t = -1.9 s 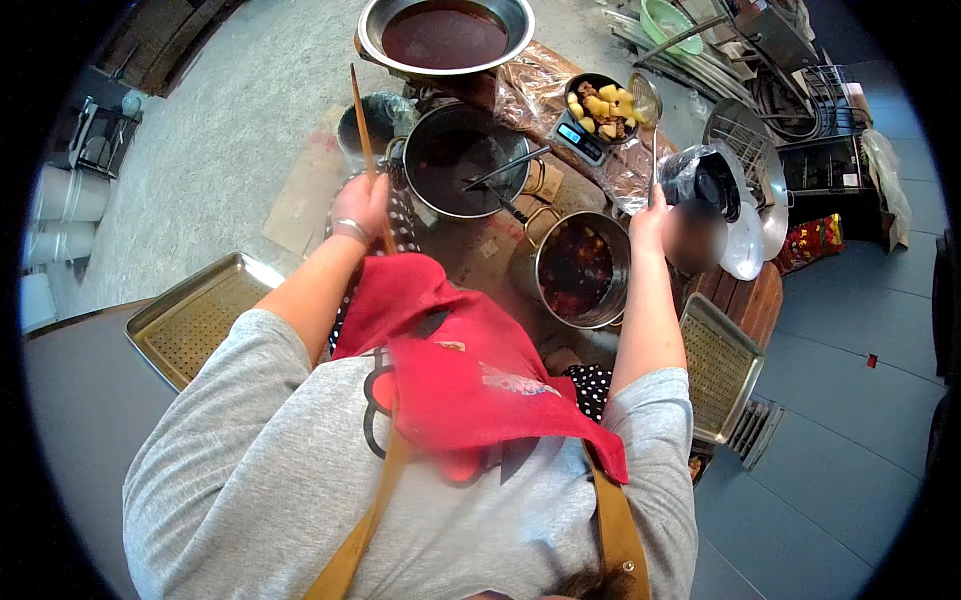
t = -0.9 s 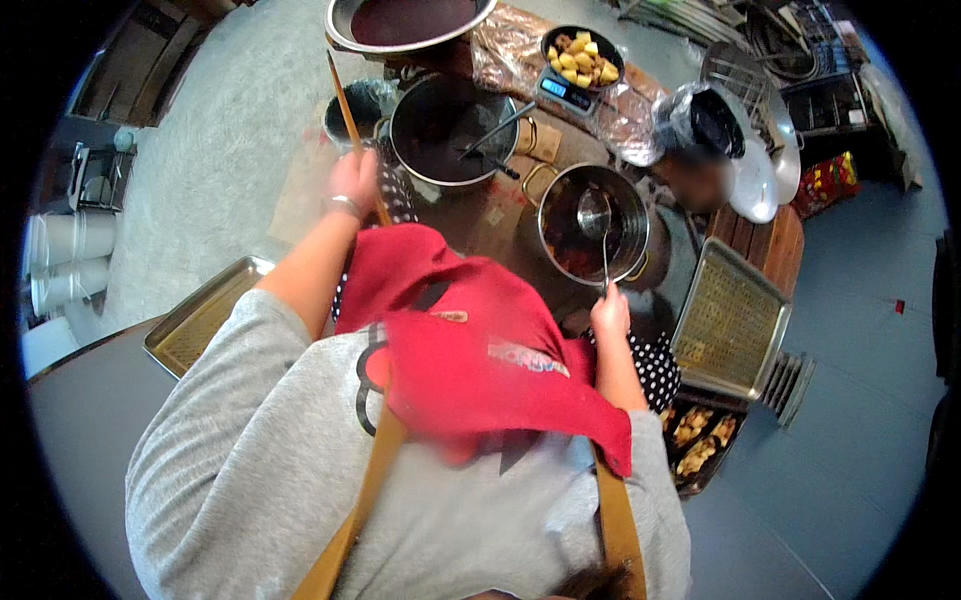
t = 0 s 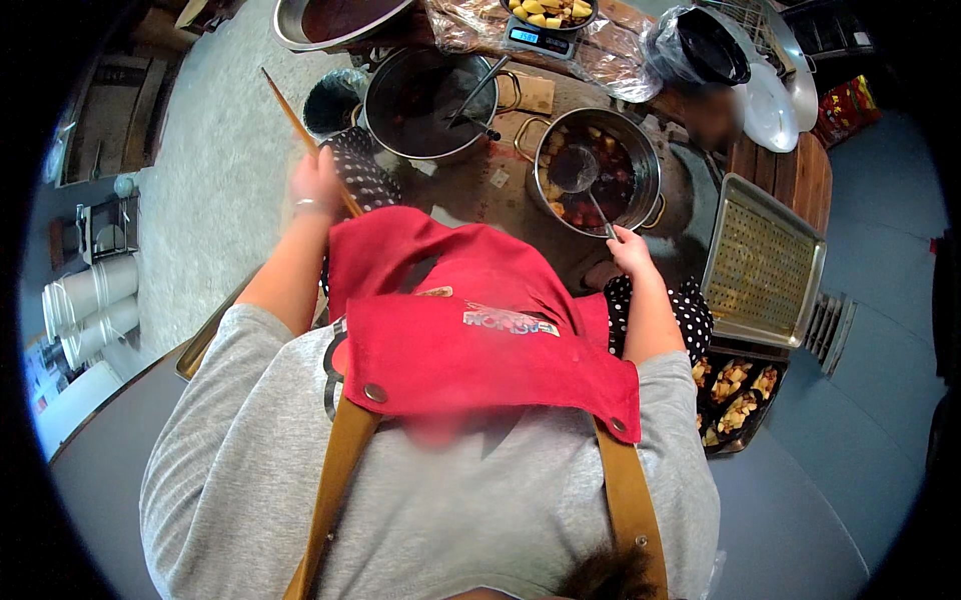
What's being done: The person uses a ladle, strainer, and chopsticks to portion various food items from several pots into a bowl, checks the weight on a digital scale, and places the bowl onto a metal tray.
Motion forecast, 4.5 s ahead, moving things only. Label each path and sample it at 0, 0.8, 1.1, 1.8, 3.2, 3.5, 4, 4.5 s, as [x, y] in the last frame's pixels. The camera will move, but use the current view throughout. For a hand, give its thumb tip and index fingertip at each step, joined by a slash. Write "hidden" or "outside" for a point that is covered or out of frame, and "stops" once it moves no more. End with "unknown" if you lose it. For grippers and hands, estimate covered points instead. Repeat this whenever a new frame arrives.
metal strainer with long handle: [593, 201] [586, 192] [592, 198] [635, 211] [640, 118] [608, 215] [578, 218] [578, 218]
left hand: [328, 149]/[323, 166] [328, 148]/[321, 164] [328, 148]/[323, 163] [335, 144]/[329, 158] [334, 149]/[335, 161] [340, 144]/[340, 155] [337, 153]/[331, 166] [333, 154]/[327, 168]
right hand: [609, 243]/[612, 231] [601, 233]/[604, 215] [613, 242]/[615, 226] [649, 262]/[653, 243] [657, 190]/[662, 168] [613, 248]/[620, 236] [583, 170]/[588, 155] [501, 84]/[498, 75]

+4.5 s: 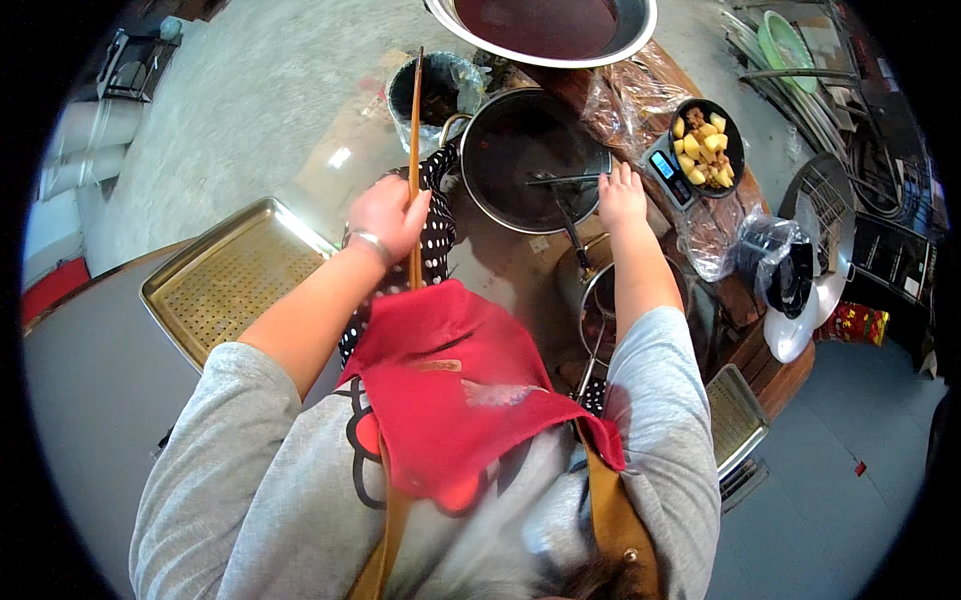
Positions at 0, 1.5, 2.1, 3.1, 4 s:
metal ladle: [572, 178] [572, 192] [572, 205] [685, 235] [719, 208]
left hand: [424, 195]/[407, 202] [437, 192]/[416, 200] stops
right hand: [608, 187]/[608, 172] [590, 226]/[595, 226] [597, 257]/[594, 253] [714, 320]/[705, 310] [713, 311]/[731, 294]

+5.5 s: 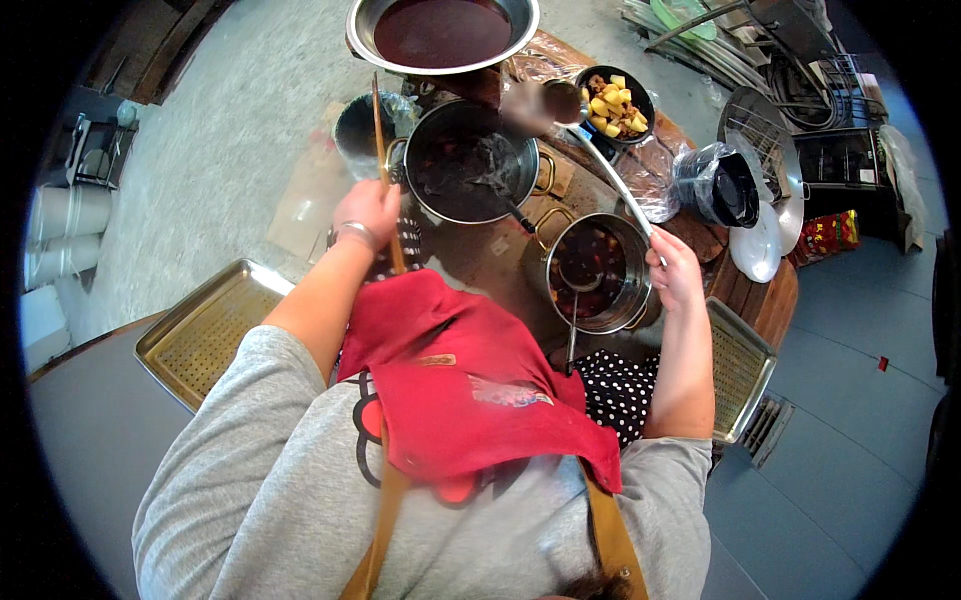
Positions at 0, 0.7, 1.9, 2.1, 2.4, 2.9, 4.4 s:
pair of long wooden chopsticks: [383, 172] [381, 174] [383, 166] [434, 173] [512, 205] [357, 203] [365, 182]
metal ladle: [608, 168] [673, 164] [518, 198] [486, 213] stops
black plastic bowl: [614, 105] [614, 105] [614, 105] [614, 105] [614, 105] [614, 105] [732, 296]
left hand: [396, 189]/[384, 194] [394, 188]/[378, 200] [399, 180]/[386, 195] [440, 164]/[444, 182] [525, 194]/[529, 212] [373, 212]/[373, 234] [383, 187]/[369, 195]
right hand: [656, 234]/[646, 226] [694, 226]/[689, 220] [529, 217]/[525, 221] [548, 226]/[562, 210] [509, 235]/[533, 188] [592, 163]/[585, 163] [693, 319]/[696, 296]

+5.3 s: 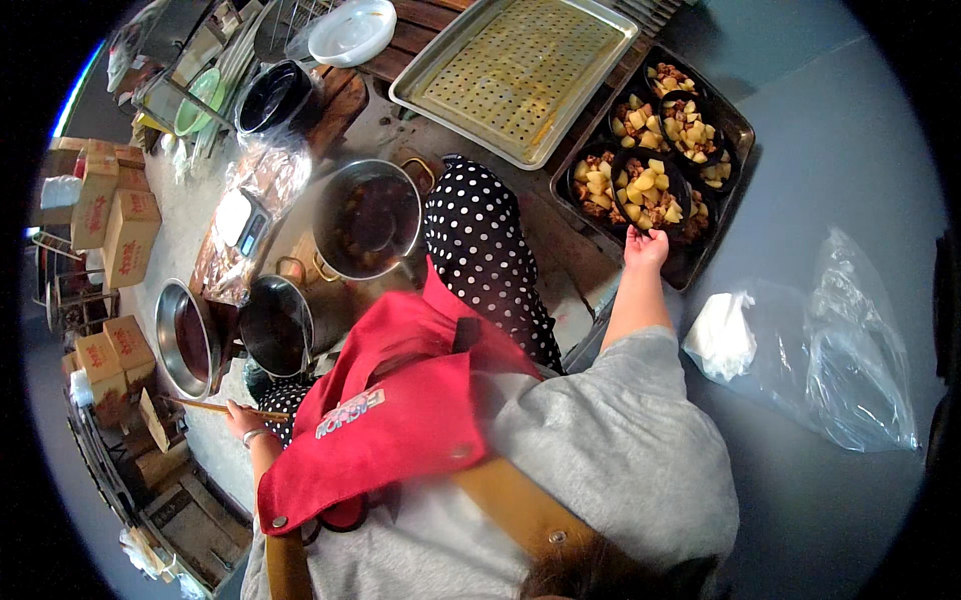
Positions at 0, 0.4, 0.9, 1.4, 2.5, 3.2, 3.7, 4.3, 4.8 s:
pair of long wooden chopsticks: [230, 409] [240, 438] [262, 427] [261, 426] [263, 429] [264, 373] [293, 352] [281, 353] [256, 398]
metal ladle: [305, 342] [305, 342] [305, 342] [305, 342] [305, 342] [301, 339] [280, 347] [268, 344] [250, 386]
metal strainer with long handle: [266, 345] [266, 345] [266, 345] [266, 345] [266, 345] [266, 345] [276, 335] [286, 324] [268, 307]
black plastic bowl: [650, 192] [609, 155] [609, 155] hidden hidden hidden hidden hidden hidden
black plastic bowl: [275, 96] [275, 96] [275, 96] [274, 96] [228, 220] stops
left hand: [222, 399]/[235, 404] [235, 427]/[246, 426] [266, 422]/[276, 424] [268, 422]/[278, 427] [269, 425]/[280, 431] [270, 372]/[279, 376] [301, 354]/[305, 356] [282, 348]/[287, 346] [261, 386]/[264, 389]
right hand: [653, 227]/[651, 219] [647, 218]/[645, 220] [350, 104]/[352, 93] [286, 108]/[288, 104] [248, 250]/[237, 245] [324, 352]/[334, 334] [305, 348]/[307, 348] [331, 311]/[326, 300] [304, 285]/[302, 275]

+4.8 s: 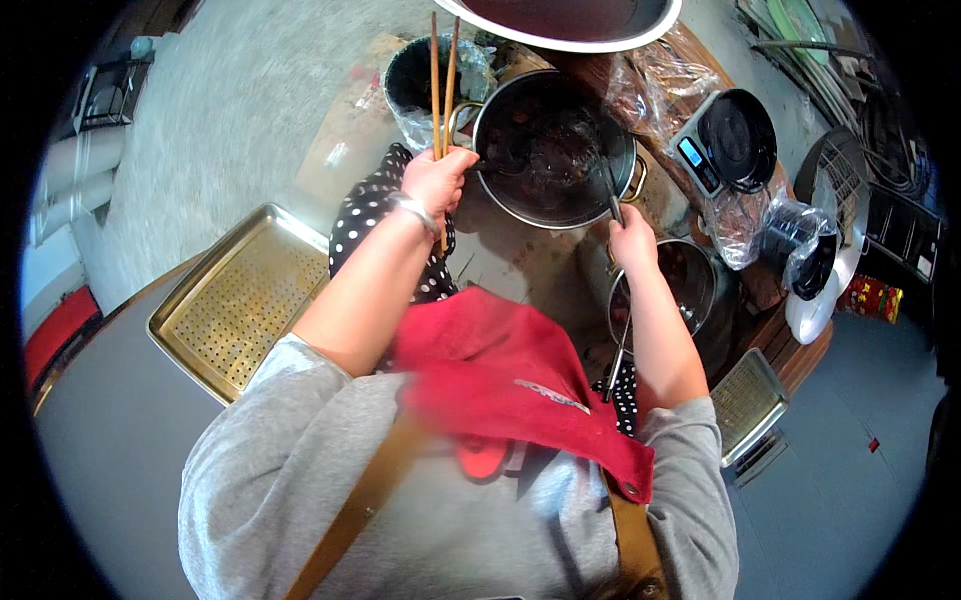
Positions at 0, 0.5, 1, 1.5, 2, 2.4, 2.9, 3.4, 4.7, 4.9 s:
pair of long wooden chopsticks: [443, 135] [474, 127] [490, 134] [500, 145] [521, 202] [495, 198] [527, 165] [536, 156] [545, 168] [512, 145]
metal ladle: [488, 162] hidden hidden hidden hidden hidden [514, 210] stops
metal strainer with long handle: [608, 183] [587, 184] [566, 191] [584, 202] [596, 243] [609, 250] [636, 242] [638, 245] [631, 249] [626, 251]
yellow-green vegetable strip: hidden hidden hidden hidden hidden hidden [587, 122] [595, 119] [619, 140] [619, 141]
left hand: [474, 156]/[466, 159] [504, 159]/[494, 160] [515, 160]/[505, 163] [523, 171]/[514, 173] [526, 228]/[525, 225] [495, 210]/[497, 212] [516, 179]/[528, 161] [524, 169]/[533, 151] [535, 185]/[544, 171] [524, 179]/[524, 170]
right hand: [615, 220]/[623, 207] [593, 202]/[597, 202] [576, 209]/[569, 211] [603, 257]/[597, 252] [608, 300]/[602, 295] [621, 308]/[613, 302] [666, 324]/[657, 310] [665, 327]/[658, 313] [652, 327]/[646, 315] [643, 331]/[637, 317]

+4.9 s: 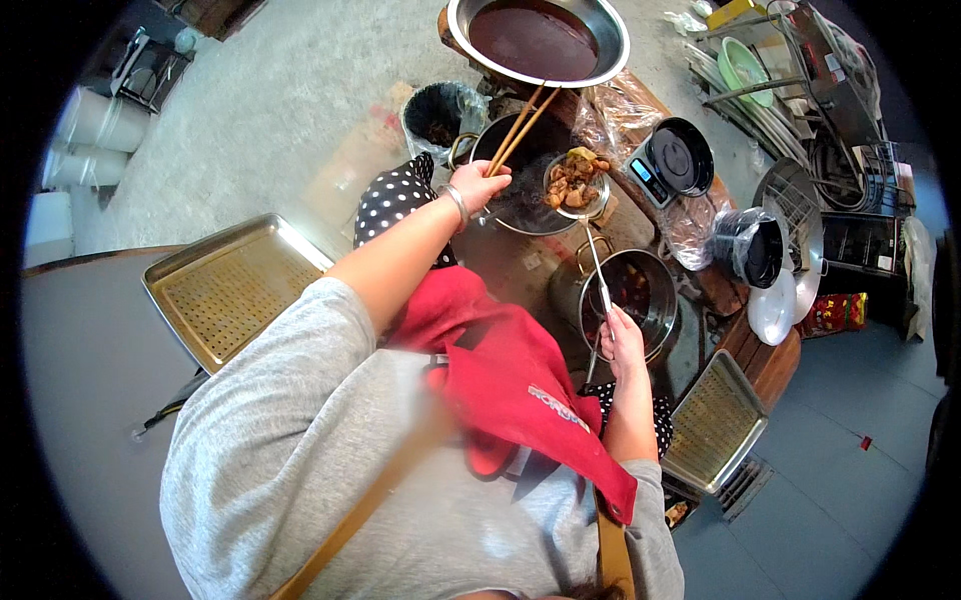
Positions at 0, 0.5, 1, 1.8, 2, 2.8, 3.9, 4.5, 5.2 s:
pair of long wooden chopsticks: [503, 151] [524, 148] [570, 153] [585, 77] [551, 56] [383, 107] [369, 160] [392, 162] [393, 156]
metal strainer with long handle: [592, 244] [595, 248] [599, 257] [592, 241] [590, 238] [580, 250] [571, 244] [709, 222] [703, 213]
yellow-green vegetable strip: [583, 154] [583, 156] [583, 142] [583, 120] [552, 104] hidden hidden hidden hidden
left hand: [510, 177]/[510, 173] [524, 175]/[518, 164] [560, 146]/[560, 145] [574, 112]/[568, 108] [545, 88]/[538, 85] [394, 101]/[398, 121] [394, 160]/[383, 182] [411, 164]/[399, 184] [416, 170]/[402, 181]
right hand: [612, 311]/[606, 304] [611, 315]/[605, 306] [620, 323]/[614, 313] [615, 303]/[607, 296] [613, 301]/[606, 293] [594, 304]/[587, 298] [585, 298]/[577, 296] [695, 263]/[701, 257] [686, 272]/[686, 262]

